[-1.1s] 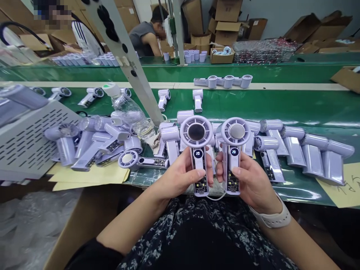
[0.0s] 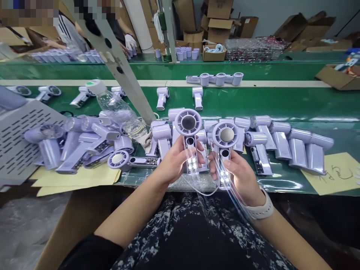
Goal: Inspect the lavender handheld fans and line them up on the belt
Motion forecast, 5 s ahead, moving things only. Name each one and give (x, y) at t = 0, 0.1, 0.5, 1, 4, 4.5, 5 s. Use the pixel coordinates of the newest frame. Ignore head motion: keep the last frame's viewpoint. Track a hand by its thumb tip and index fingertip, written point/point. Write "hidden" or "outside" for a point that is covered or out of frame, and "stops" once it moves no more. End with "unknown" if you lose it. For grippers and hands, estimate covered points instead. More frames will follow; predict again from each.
lavender handheld fan: (190, 140) (191, 140) (191, 145) (192, 148) hidden hidden hidden
lavender handheld fan: (161, 97) (161, 97) (161, 97) (161, 97) (185, 96) (174, 136) (170, 140)
lavender handheld fan: (197, 97) (197, 97) (197, 97) (197, 97) (196, 91) (185, 121) (181, 136)
left hand: (199, 147)/(197, 141) (200, 149)/(196, 142) (186, 144)/(187, 143) (202, 156)/(203, 144) (97, 181)/(97, 172) (157, 140)/(181, 125) (140, 132)/(174, 141)
right hand: (220, 158)/(215, 157) (222, 156)/(218, 154) (226, 141)/(214, 144) (230, 144)/(219, 153) (183, 102)/(186, 99) (179, 166)/(183, 142) (217, 148)/(220, 147)

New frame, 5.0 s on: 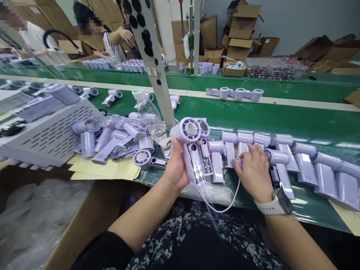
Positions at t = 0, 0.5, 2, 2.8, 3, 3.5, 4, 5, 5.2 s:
lavender handheld fan: (191, 146) (180, 147) (178, 153) (202, 145) (210, 147) (212, 151) (208, 151) (212, 156) (212, 156)
lavender handheld fan: (204, 144) (198, 139) (197, 138) (272, 151) (265, 149) (252, 158) (250, 161) stops
white charging cable: (220, 211) (225, 211) (210, 214) (227, 202) stops
left hand: (173, 136)/(198, 148) (161, 137)/(192, 151) (156, 151)/(192, 157) (203, 149)/(206, 148) (219, 165)/(216, 148) (224, 172)/(221, 155) (218, 171)/(216, 153) (222, 168)/(217, 159) (222, 167)/(217, 160)
right hand: (235, 160)/(237, 160) (241, 168)/(243, 169) (211, 175)/(213, 195) (239, 170)/(241, 160) (257, 162)/(253, 155) (245, 172)/(241, 161) (246, 176)/(239, 168) (249, 172)/(239, 174) (251, 173)/(240, 174)

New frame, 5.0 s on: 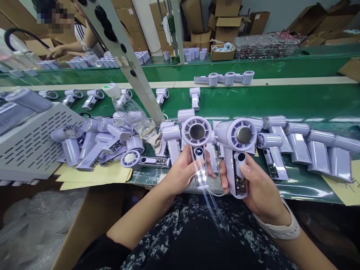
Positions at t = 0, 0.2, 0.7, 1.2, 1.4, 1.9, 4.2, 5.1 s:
lavender handheld fan: (198, 149) (198, 148) (202, 148) (213, 153) (200, 153) (208, 153) (196, 138) (201, 141)
lavender handheld fan: (238, 152) (239, 152) (240, 153) (246, 153) (241, 158) (249, 156) hidden hidden
left hand: (208, 160)/(205, 151) (208, 160)/(204, 152) (203, 158)/(205, 149) (222, 182)/(213, 146) (214, 166)/(213, 155) (207, 157)/(211, 145) (189, 122)/(185, 118) (206, 133)/(182, 117)
right hand: (237, 161)/(228, 163) (240, 161)/(229, 164) (252, 157)/(231, 155) (253, 150)/(241, 148) (247, 151)/(235, 157) (259, 149)/(244, 152) (251, 144)/(247, 138) (221, 170)/(225, 180)

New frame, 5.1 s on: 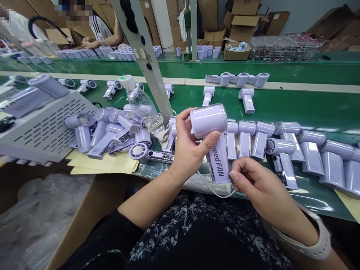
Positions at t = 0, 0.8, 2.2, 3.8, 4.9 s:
lavender handheld fan: (214, 140) (216, 141) (236, 146) hidden hidden
lavender handheld fan: (208, 94) (208, 94) (208, 94) hidden (192, 132)
lavender handheld fan: (247, 99) (247, 99) (247, 99) hidden (211, 123)
white charging cable: (223, 197) (225, 196) (222, 196) (222, 196) (216, 206)
left hand: (221, 132)/(196, 114) (235, 156)/(189, 116) (240, 127)/(236, 132) (190, 155)/(200, 151) (172, 120)/(199, 133)

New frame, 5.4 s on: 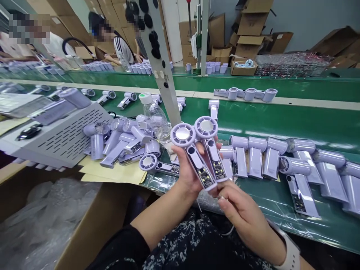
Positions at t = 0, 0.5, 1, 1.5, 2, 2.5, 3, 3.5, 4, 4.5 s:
lavender handheld fan: (191, 151) (192, 159) (224, 189) (211, 164) (220, 164) (216, 158) (223, 159) (218, 162) (236, 171) (228, 169)
lavender handheld fan: (210, 146) (211, 145) (288, 172) (289, 180) (278, 177) (264, 175) (270, 175) (269, 180) (283, 187) (280, 187)
white charging cable: (226, 234) (222, 233) (234, 219) stops
left hand: (176, 143)/(202, 155) (173, 159)/(204, 163) (208, 171)/(216, 155) (223, 186)/(223, 161) (229, 186)/(225, 163) (225, 172)/(221, 160) (228, 172)/(224, 164) (226, 165)/(215, 158) (229, 172)/(224, 161) (227, 171)/(230, 165)
right hand: (217, 189)/(216, 202) (220, 180)/(219, 200) (242, 183)/(233, 164) (261, 186)/(246, 175) (258, 185)/(247, 174) (255, 181)/(243, 179) (259, 177)/(244, 176) (269, 175)/(247, 179) (276, 175)/(258, 170) (277, 173)/(261, 177)

